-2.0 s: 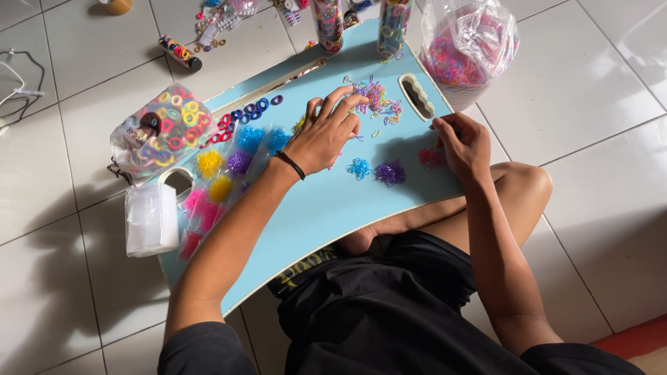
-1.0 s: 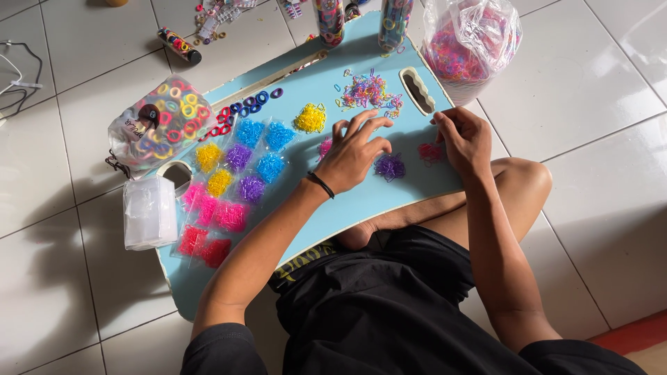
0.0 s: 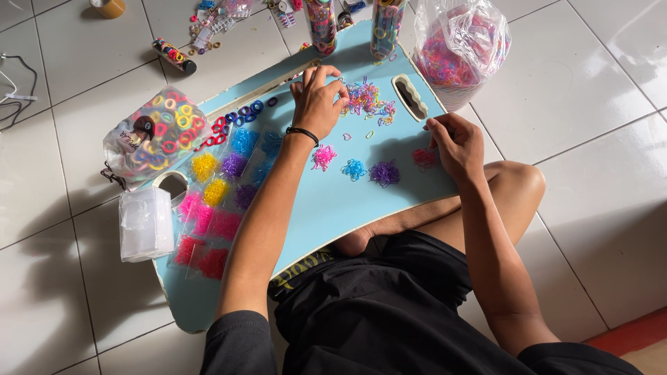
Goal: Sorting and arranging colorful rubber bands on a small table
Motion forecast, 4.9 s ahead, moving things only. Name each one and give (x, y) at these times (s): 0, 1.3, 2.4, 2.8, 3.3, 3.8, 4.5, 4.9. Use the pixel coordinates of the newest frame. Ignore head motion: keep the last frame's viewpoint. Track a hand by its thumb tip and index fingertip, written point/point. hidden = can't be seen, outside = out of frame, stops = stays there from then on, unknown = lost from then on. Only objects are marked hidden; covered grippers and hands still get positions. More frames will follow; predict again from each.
left hand: (346, 101)/(341, 104) (369, 132)/(380, 128) (354, 104)/(354, 91) (345, 96)/(347, 90) (337, 96)/(342, 87) (344, 100)/(344, 99) (330, 92)/(331, 89) (331, 94)/(337, 91)
right hand: (431, 119)/(427, 132) (429, 117)/(426, 127) (430, 119)/(426, 130) (430, 119)/(427, 130) (428, 118)/(425, 129) (426, 118)/(423, 131) (400, 106)/(400, 108) (352, 92)/(349, 88)

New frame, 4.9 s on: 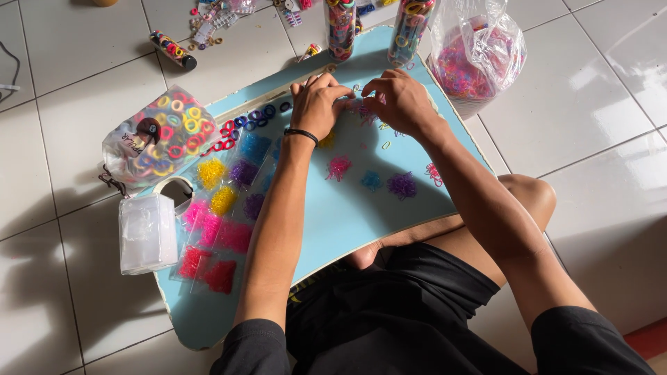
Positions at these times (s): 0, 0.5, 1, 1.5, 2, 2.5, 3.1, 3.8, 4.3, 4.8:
pink rubber band: hidden hidden (360, 95) (368, 104) (335, 162) hidden hidden hidden hidden hidden
left hand: (345, 101)/(352, 98) (344, 100)/(345, 100) (356, 97)/(356, 96) (356, 96)/(352, 94) (353, 89)/(348, 88) (347, 91)/(344, 89) (358, 112)/(361, 105) (352, 108)/(355, 107) (347, 125)/(367, 130) (329, 123)/(352, 137)
right hand: (369, 101)/(365, 96) (383, 97)/(382, 96) (368, 106)/(364, 100) (370, 102)/(373, 113) (342, 161)/(336, 161) (375, 122)/(370, 116) (372, 120)/(371, 117) (372, 143)/(370, 141) (377, 146)/(369, 142) (393, 154)/(380, 150)

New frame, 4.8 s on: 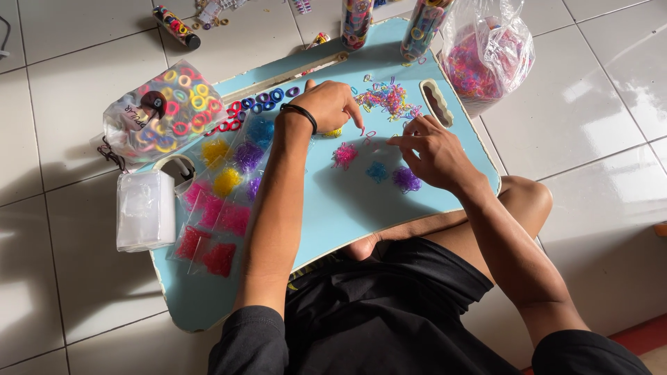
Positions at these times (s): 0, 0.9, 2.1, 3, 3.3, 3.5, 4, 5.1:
left hand: (339, 114)/(362, 129) (328, 103)/(347, 112) (340, 109)/(353, 117) (342, 110)/(350, 132) (315, 100)/(324, 115) (302, 88)/(315, 107) (296, 93)/(311, 106) (292, 94)/(308, 107)
right hand: (402, 149)/(389, 145) (366, 141)/(369, 139) (469, 153)/(461, 148) (431, 142)/(421, 134) (377, 148)/(362, 132) (365, 145)/(345, 132) (354, 161)/(355, 160) (343, 167)/(352, 167)

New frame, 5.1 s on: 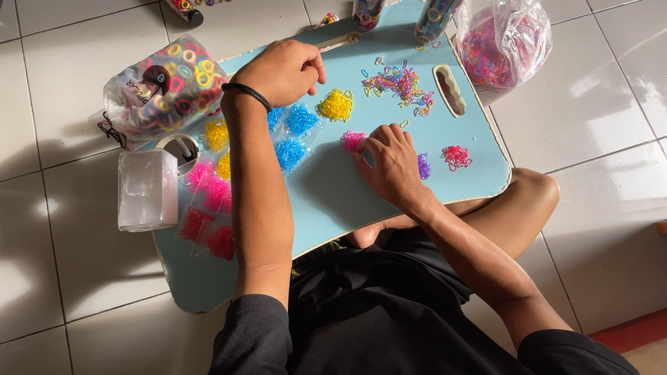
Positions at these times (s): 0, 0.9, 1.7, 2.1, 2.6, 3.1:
left hand: (305, 73)/(321, 87) (307, 67)/(321, 87) (323, 72)/(336, 87) (355, 63)/(362, 68) (349, 143)/(358, 127) (345, 139)/(359, 127)
right hand: (353, 153)/(362, 152) (473, 150)/(472, 152) (538, 132)/(529, 126) (536, 119)/(526, 115) (537, 120)/(529, 115) (533, 124)/(528, 118)

